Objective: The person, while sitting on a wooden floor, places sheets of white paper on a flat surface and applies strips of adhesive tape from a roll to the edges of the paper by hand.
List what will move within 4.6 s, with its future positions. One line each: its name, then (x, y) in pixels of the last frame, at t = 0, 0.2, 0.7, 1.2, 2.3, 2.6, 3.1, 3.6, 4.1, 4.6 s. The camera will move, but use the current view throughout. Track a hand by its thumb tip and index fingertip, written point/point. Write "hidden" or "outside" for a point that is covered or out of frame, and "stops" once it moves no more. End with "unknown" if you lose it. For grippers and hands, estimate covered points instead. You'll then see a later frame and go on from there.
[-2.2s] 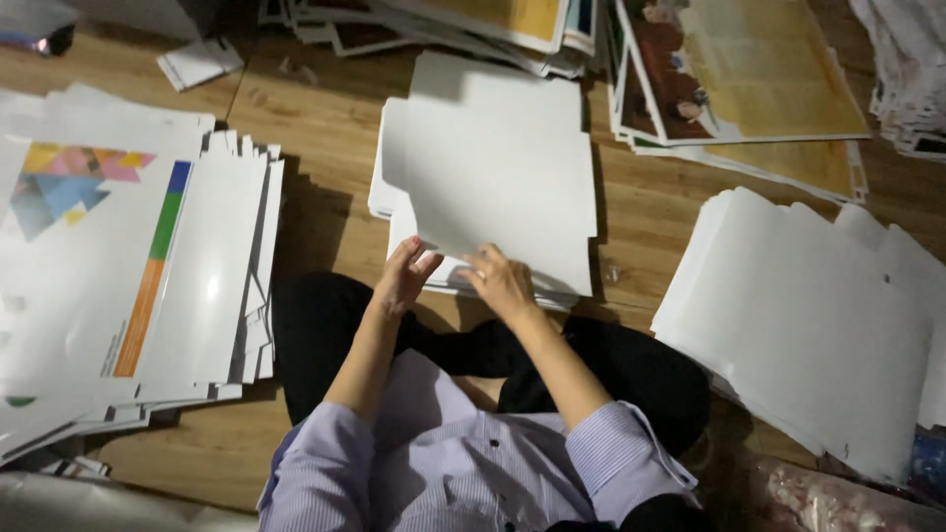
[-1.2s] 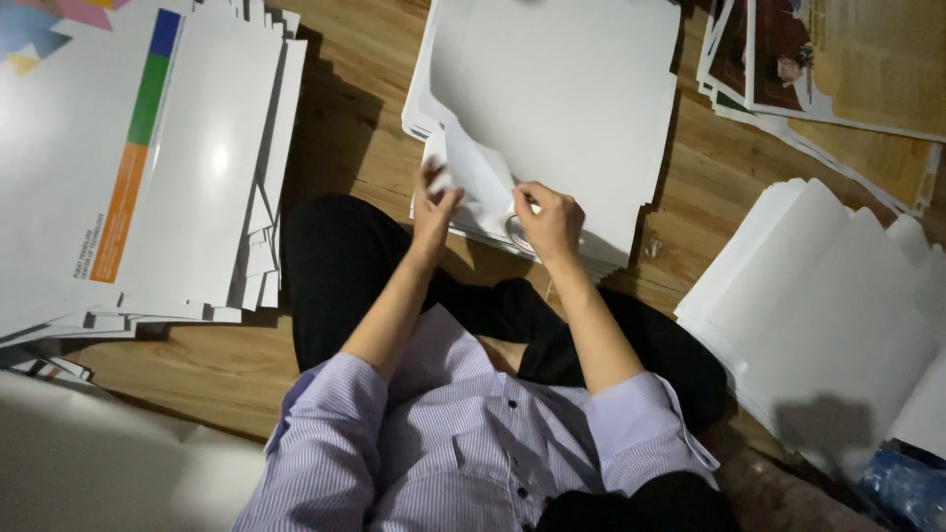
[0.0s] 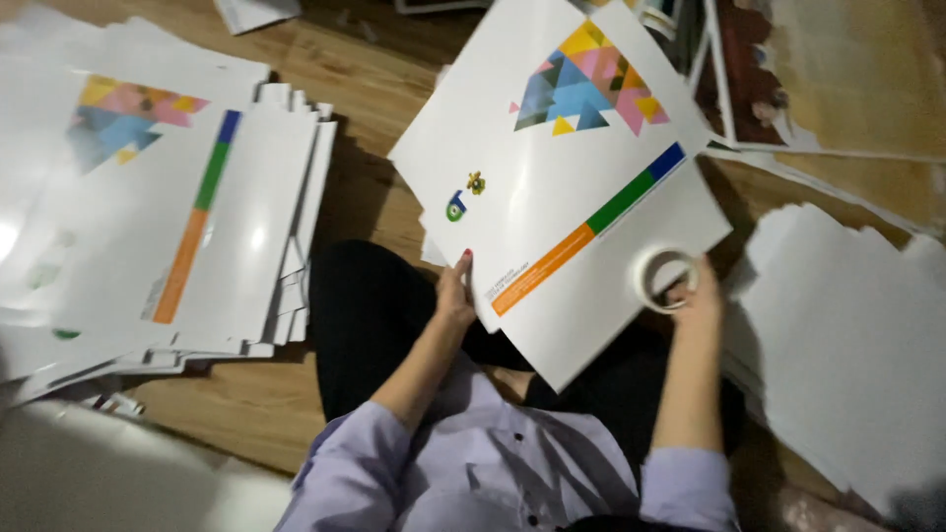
white tape roll: (665, 279) (635, 321) (631, 323) (612, 317) (544, 311) (503, 304) (517, 293) (537, 296) (463, 287) (458, 285)
white die-cut sheet with colorful print on one side: (559, 185) (533, 218) (214, 127) (128, 208) (201, 233) stops
white die-cut sheet with colorful print on one side: (537, 179) (537, 179) (537, 179) (537, 179) (537, 179) (537, 179) (537, 179) (530, 199) (533, 219) (533, 219)
left hand: (470, 253)/(467, 250) (460, 239)/(460, 237) (100, 221)/(68, 213) (97, 282)/(27, 309) (518, 287)/(506, 283) (476, 323)/(450, 292) (467, 267)/(476, 226) (445, 258)/(461, 222) (464, 312)/(441, 282) (465, 305)/(444, 284)
right hand: (702, 256)/(689, 266) (684, 287)/(663, 299) (643, 300)/(637, 298) (630, 296)/(627, 292) (537, 288)/(536, 285) (487, 281)/(490, 278) (517, 265)/(519, 264) (539, 273)/(542, 269) (447, 259)/(450, 258) (447, 252)/(449, 253)

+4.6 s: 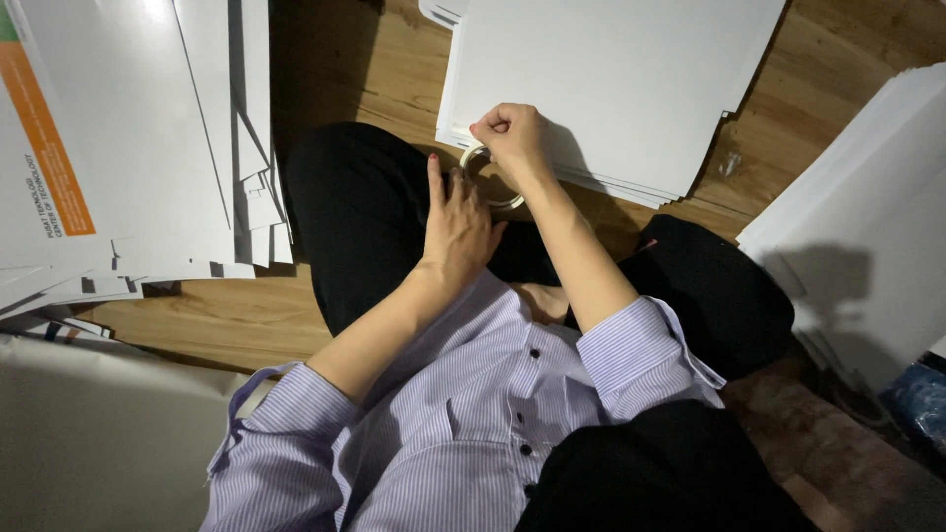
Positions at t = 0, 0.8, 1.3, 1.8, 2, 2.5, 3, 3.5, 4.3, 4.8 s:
white tape roll: (491, 177) (494, 177) (499, 170) (610, 196) (680, 209) (734, 234) (716, 234) (713, 234) (708, 232) (699, 230)
left hand: (508, 224)/(477, 188) (472, 187)/(453, 135) (462, 173)/(458, 127) (463, 173)/(463, 128) (460, 173)/(462, 128) (466, 188)/(461, 125) (460, 190)/(456, 124) (463, 190)/(457, 123) (489, 183)/(483, 124) (587, 231)/(604, 168)
right hand: (476, 128)/(478, 129) (476, 128)/(477, 130) (477, 125)/(477, 125) (589, 157)/(598, 156) (661, 183)/(665, 182) (717, 204)/(722, 204) (705, 200)/(710, 200) (703, 198)/(709, 201) (700, 195)/(706, 201) (698, 198)/(696, 196)

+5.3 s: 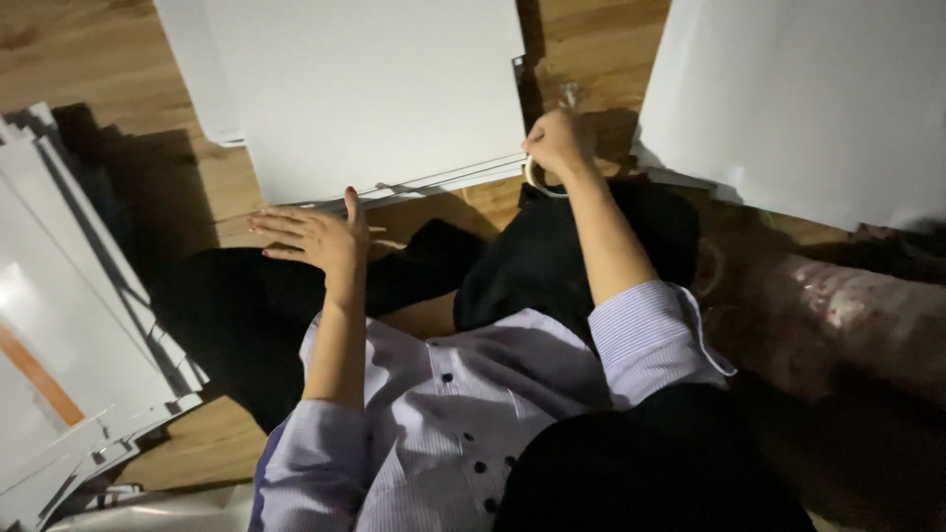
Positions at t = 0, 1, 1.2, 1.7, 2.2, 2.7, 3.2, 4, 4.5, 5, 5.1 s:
white tape roll: (550, 174) (550, 183) (550, 185) (558, 197) (562, 185) (569, 186) (561, 162) (543, 110) (536, 167) (655, 13) (616, 75)
white die-cut sheet with colorful print on one side: (372, 77) (372, 77) (372, 77) (355, 50) (350, 47) (344, 48) (303, 77) (272, 55) (355, 87) outside outside
left hand: (352, 188)/(264, 208) (509, 187)/(512, 153) (387, 176)/(352, 138) (302, 182)/(264, 190) (278, 191)/(268, 197) (253, 184)/(254, 198) (240, 210)/(250, 202) (235, 215)/(270, 213) (300, 194)/(302, 206) (349, 154)/(365, 145) (307, 148)/(359, 134)
right hand: (524, 145)/(525, 144) (534, 110)/(550, 107) (496, 128)/(553, 96) (474, 162)/(520, 137) (479, 171)/(517, 145) (486, 167)/(520, 143) (356, 228)/(343, 211) (541, 15)/(559, 41) (536, 120)/(539, 126) outside outside

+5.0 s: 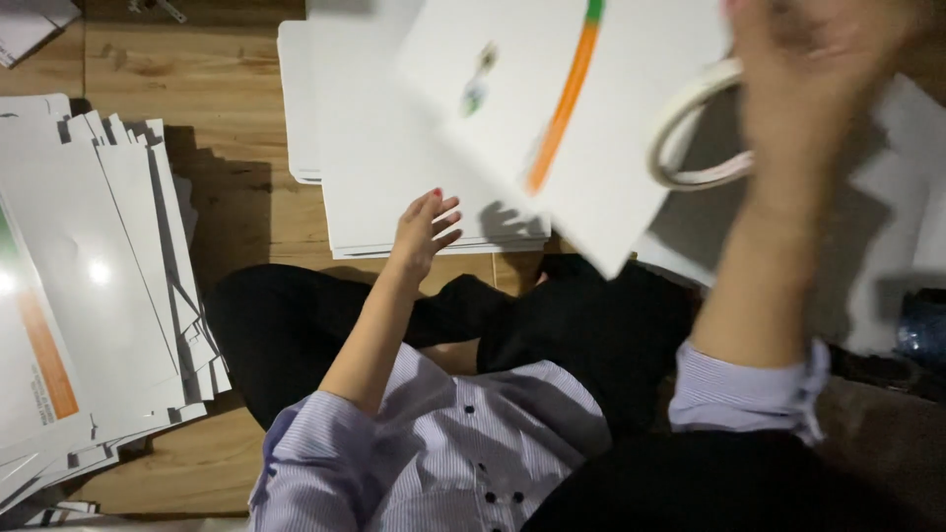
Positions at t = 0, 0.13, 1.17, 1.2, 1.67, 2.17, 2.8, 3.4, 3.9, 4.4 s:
white tape roll: (709, 129) (721, 142) hidden hidden hidden hidden (683, 124) (507, 260) (538, 255) (538, 258)
white die-cut sheet with colorful print on one side: (576, 81) (651, 64) (425, 133) (426, 134) (429, 132) (420, 119) (391, 94) (192, 224) (60, 310) (60, 310)
white die-cut sheet: (399, 148) (399, 148) (399, 148) (399, 148) (399, 148) (399, 148) (399, 148) (399, 148) (399, 148) (435, 136)
left hand: (436, 195)/(441, 193) (416, 181)/(449, 181) (342, 211)/(348, 208) (344, 211)/(350, 208) (344, 212)/(362, 196) (361, 237)/(349, 219) (295, 234)/(333, 218) unknown
right hand: (730, 11)/(771, 27) (739, 18)/(731, 71) (413, 258)/(408, 230) (406, 257)/(400, 231) (383, 236)/(379, 225) (413, 184)/(406, 179) (748, 56)/(729, 53) (519, 230)/(510, 228) (555, 221)/(553, 225) (556, 221)/(553, 228)

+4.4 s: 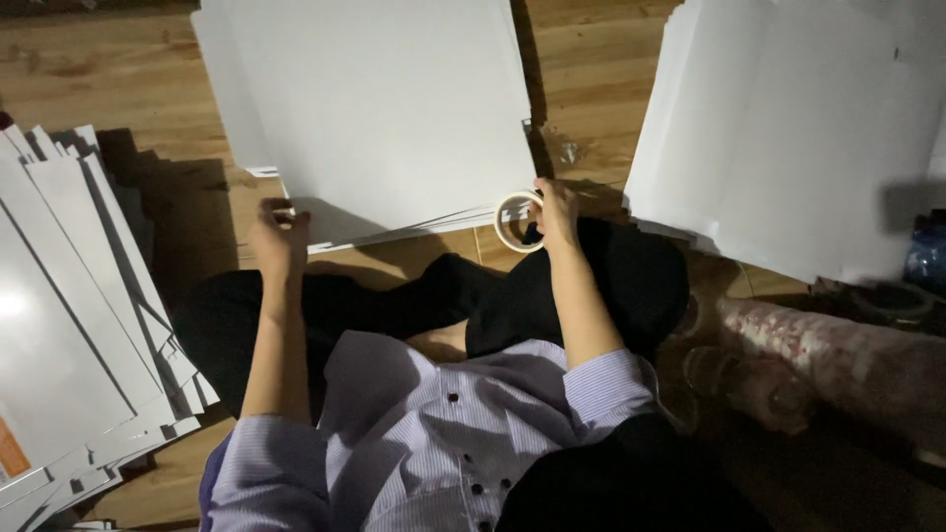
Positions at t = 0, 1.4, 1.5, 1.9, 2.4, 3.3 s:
white tape roll: (522, 222) (483, 223) (474, 233) (434, 240) (358, 238) (358, 237)
white die-cut sheet: (381, 103) (398, 113) stops
left hand: (303, 213)/(288, 205) (463, 219)/(456, 217) (452, 221)/(444, 219) (388, 274)/(345, 243) (370, 288)/(333, 268) (370, 285)/(337, 266)
right hand: (537, 180)/(535, 188) (475, 212)/(470, 207) (465, 216)/(464, 211) (408, 226)/(410, 223) (321, 213)/(325, 211) (324, 207)/(329, 206)

